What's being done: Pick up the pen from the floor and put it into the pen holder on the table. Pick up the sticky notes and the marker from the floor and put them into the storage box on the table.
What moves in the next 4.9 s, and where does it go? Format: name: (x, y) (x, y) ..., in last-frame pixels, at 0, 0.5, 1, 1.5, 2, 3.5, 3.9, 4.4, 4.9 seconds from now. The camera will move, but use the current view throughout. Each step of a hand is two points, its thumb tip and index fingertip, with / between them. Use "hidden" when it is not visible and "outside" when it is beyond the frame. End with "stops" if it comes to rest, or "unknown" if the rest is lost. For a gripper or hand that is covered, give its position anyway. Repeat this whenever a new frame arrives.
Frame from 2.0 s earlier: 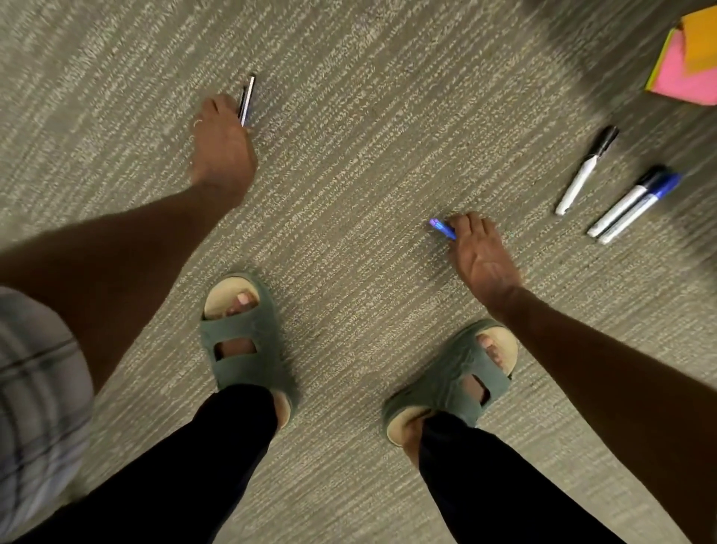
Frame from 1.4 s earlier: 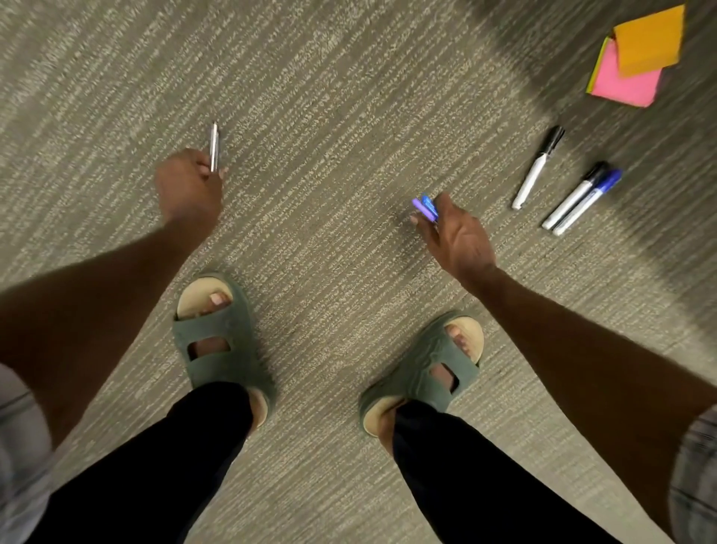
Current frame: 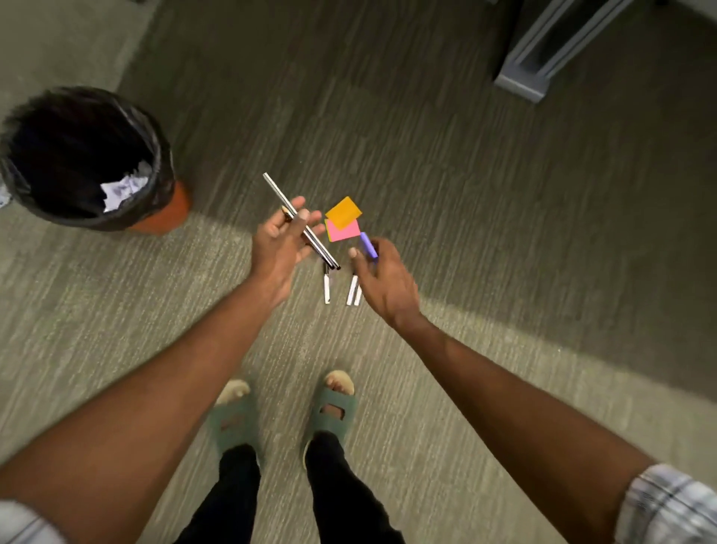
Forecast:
black and silver pencils: (301, 222) outside hidden hidden hidden outside stops
blue and purple pens: (373, 254) (462, 128) hidden hidden hidden outside stops
left hand: (307, 217)/(306, 205) outside unknown
right hand: (357, 251)/(364, 256) (460, 63)/(449, 58) unknown

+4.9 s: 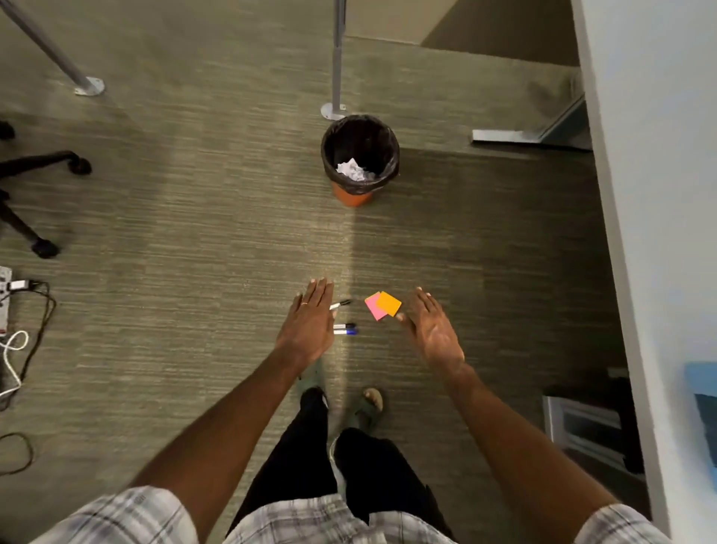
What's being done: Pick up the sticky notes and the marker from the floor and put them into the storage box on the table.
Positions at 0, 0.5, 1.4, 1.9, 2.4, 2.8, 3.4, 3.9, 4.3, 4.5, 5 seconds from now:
black and blue capped markers: (341, 322) (341, 322) (341, 322) (343, 326) (335, 303) (344, 288) (434, 227) (660, 291) outside outside outside
orange and pink sticky notes: (383, 305) (383, 305) (377, 306) (375, 306) (375, 305) (395, 289) (491, 269) (678, 415) outside outside outside
left hand: (330, 310)/(326, 279) (331, 303)/(331, 278) (343, 336)/(338, 308) (333, 333)/(340, 322) (338, 307)/(336, 305) (355, 289)/(348, 299) (446, 231)/(451, 234) (692, 306)/(689, 321) outside outside outside
right hand: (402, 313)/(412, 294) (388, 306)/(403, 289) (367, 320)/(387, 299) (369, 304)/(382, 298) (372, 303)/(378, 305) (396, 287)/(401, 284) (501, 275)/(502, 271) outside outside outside outside

